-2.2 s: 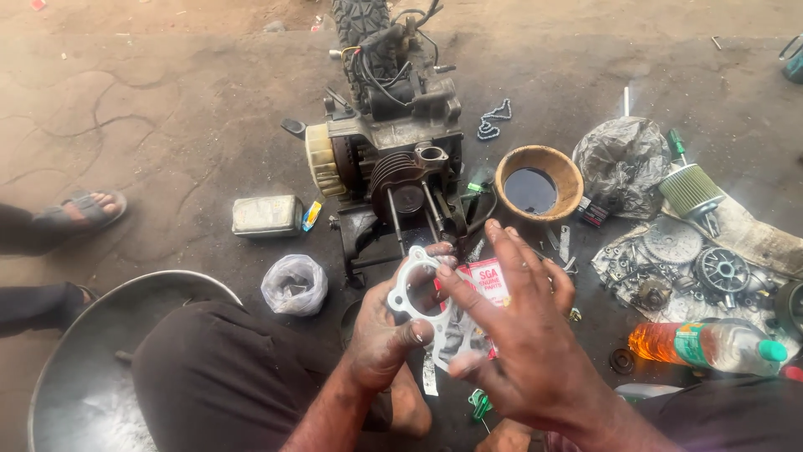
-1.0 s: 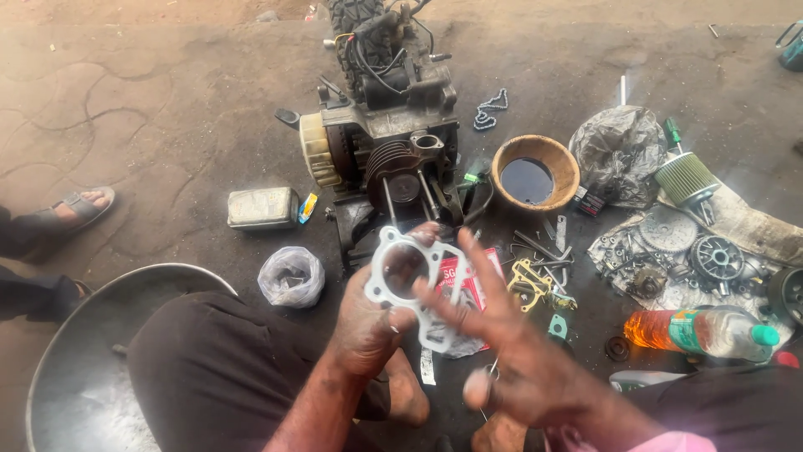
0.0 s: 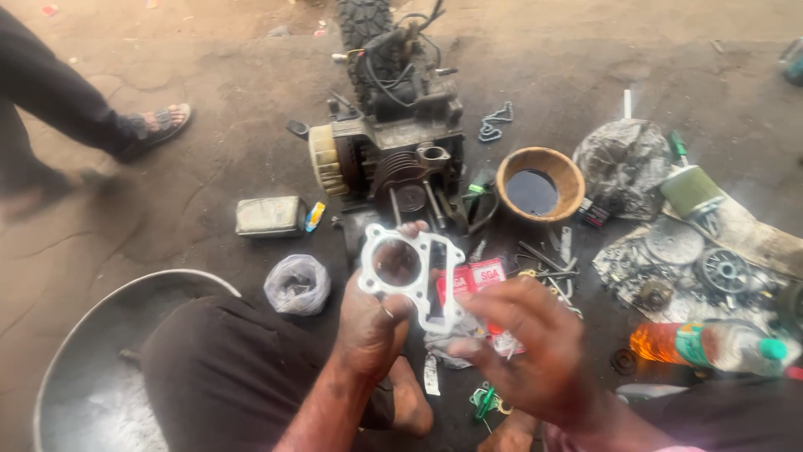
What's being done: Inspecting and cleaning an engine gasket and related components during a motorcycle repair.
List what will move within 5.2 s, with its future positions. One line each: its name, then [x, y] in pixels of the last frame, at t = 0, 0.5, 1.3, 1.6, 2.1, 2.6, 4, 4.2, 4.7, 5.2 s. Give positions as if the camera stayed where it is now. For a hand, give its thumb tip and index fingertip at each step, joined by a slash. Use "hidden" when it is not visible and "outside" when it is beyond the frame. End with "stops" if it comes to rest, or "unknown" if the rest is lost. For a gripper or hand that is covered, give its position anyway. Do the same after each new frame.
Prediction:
silver cylinder head gasket: [414, 274] [457, 274] [416, 284] [420, 286] [427, 285] [448, 303] [476, 350] [468, 348] [442, 321] [434, 306]
left hand: [392, 305]/[410, 230] [403, 321]/[438, 245] [371, 306]/[426, 242] [371, 304]/[430, 240] [409, 318]/[442, 251] [429, 338]/[464, 265] [462, 396]/[507, 330] [456, 381]/[499, 321] [395, 315]/[467, 291] [386, 304]/[443, 277]
right hand: [454, 345]/[464, 306] [529, 276]/[522, 242] [445, 406]/[420, 295] [463, 402]/[432, 291] [516, 368]/[435, 304] [460, 366]/[433, 302] [479, 343]/[471, 241] [474, 328]/[480, 238] [449, 419]/[416, 306] [428, 425]/[414, 305]

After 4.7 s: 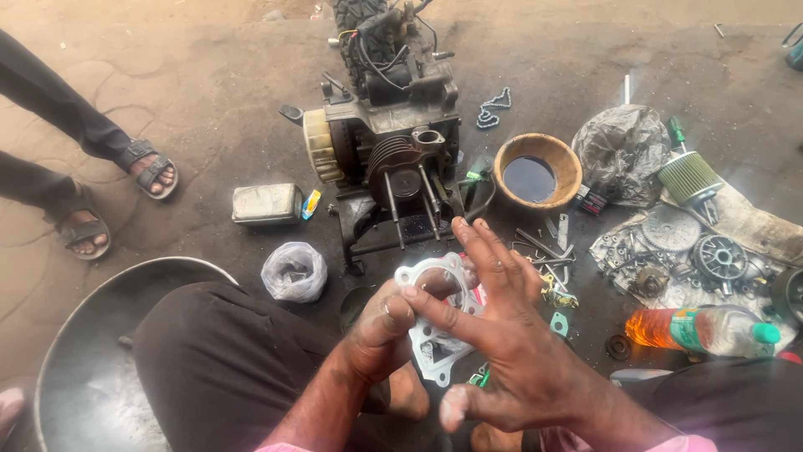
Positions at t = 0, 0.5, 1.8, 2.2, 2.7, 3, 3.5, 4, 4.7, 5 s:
silver cylinder head gasket: [439, 314] [431, 298] [399, 271] [396, 274] [411, 287] [414, 290] [409, 278] [438, 280] [475, 233] [454, 246]
left hand: [390, 308]/[465, 283] [382, 296]/[440, 268] [337, 274]/[411, 231] [331, 281]/[405, 233] [352, 294]/[421, 245] [359, 299]/[428, 245] [359, 296]/[419, 224] [396, 300]/[444, 239] [399, 269]/[405, 260] [390, 265]/[397, 256]
right hand: [445, 415]/[412, 298] [423, 421]/[410, 297] [443, 378]/[428, 284] [484, 321]/[479, 236] [524, 301]/[472, 246] [502, 315]/[474, 232] [445, 388]/[423, 285] [484, 290]/[493, 281] [502, 253]/[501, 252] [489, 259]/[485, 255]

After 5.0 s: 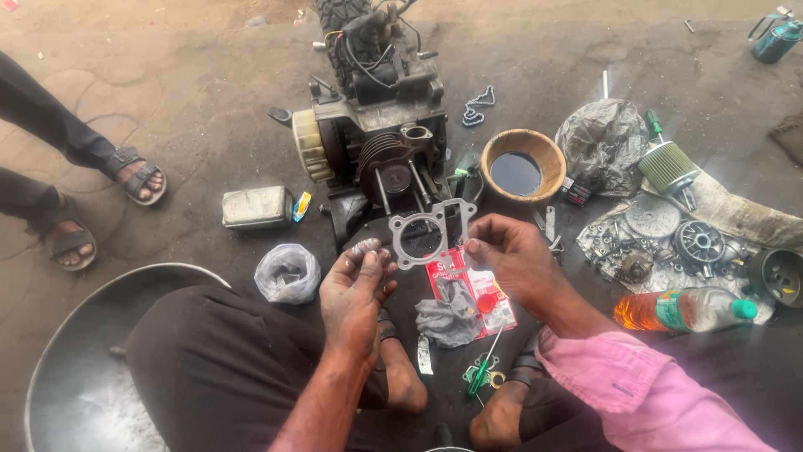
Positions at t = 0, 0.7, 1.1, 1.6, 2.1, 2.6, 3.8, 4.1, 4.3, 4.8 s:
silver cylinder head gasket: [433, 234] [423, 235] [425, 236] [432, 254] [416, 270] [397, 257] [344, 250] [379, 294] [361, 373] [302, 451]
grey cloth rag: [448, 319] [448, 319] [448, 319] [448, 319] [448, 319] [448, 319] [461, 298] [473, 322] [508, 336] [513, 428]
left hand: [371, 255]/[378, 246] [381, 259]/[386, 250] [383, 261]/[388, 250] [424, 300]/[410, 218] [406, 304]/[415, 224] [386, 282]/[396, 214] [328, 267]/[325, 248] [381, 334]/[363, 267] [339, 425]/[352, 316] outside/[264, 348]
right hand: [466, 244]/[463, 241] [460, 243]/[455, 237] [463, 244]/[456, 240] [473, 264]/[463, 264] [441, 334]/[438, 244] [448, 396]/[424, 288] [460, 253]/[445, 260] [466, 293]/[459, 296] [503, 316]/[494, 280] [531, 361]/[491, 365]

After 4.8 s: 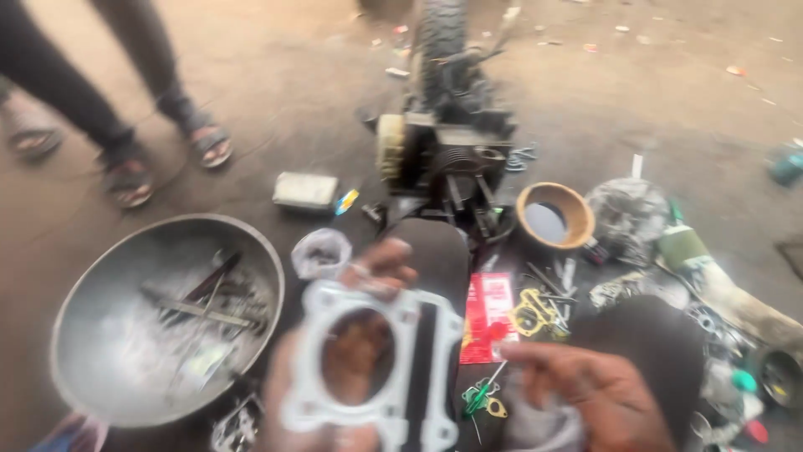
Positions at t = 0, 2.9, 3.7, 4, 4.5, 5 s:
silver cylinder head gasket: [380, 364] [534, 311] [522, 319] stops
grey cloth rag: [542, 421] [544, 368] [563, 381] [687, 331] [573, 324] [532, 316]
long brown cam chain guide: hidden [301, 255] [484, 272] [509, 283] [570, 345] [525, 312]
left hand: [314, 317]/[357, 277] [288, 222]/[293, 215] [499, 277]/[484, 254] [515, 288]/[511, 263] [533, 305]/[554, 296] [511, 289]/[515, 267]
right hand: [572, 362]/[527, 364] [535, 334]/[530, 338] [543, 346]/[550, 356] [718, 340]/[700, 313] [593, 312]/[600, 292] [536, 376]/[542, 324]

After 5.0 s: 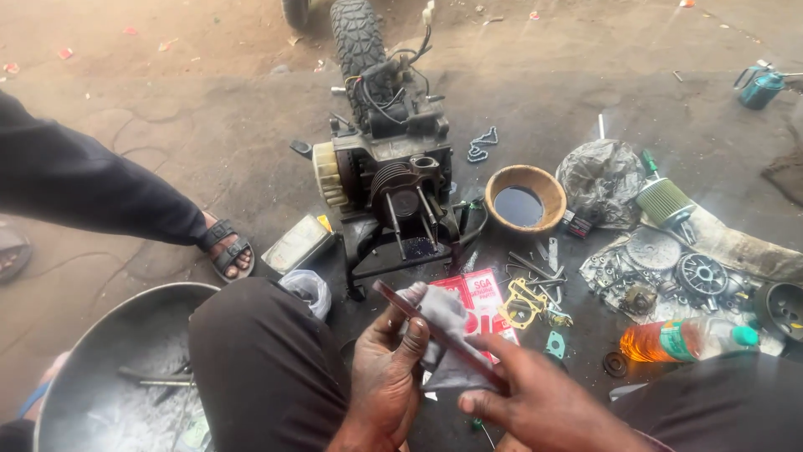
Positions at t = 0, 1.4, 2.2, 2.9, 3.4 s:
grey cloth rag: [452, 342] [446, 320] [355, 299] [436, 323] [475, 393]
long brown cam chain guide: [445, 339] [464, 327] [472, 370] [483, 308] hidden
left hand: [420, 322]/[425, 295] [408, 292]/[440, 281] [321, 257]/[330, 258] [396, 302]/[417, 337] [480, 351]/[492, 372]
right hand: [467, 405]/[474, 342] [479, 376]/[469, 355] [512, 433]/[491, 420] [505, 376]/[500, 337] [496, 297]/[495, 268]

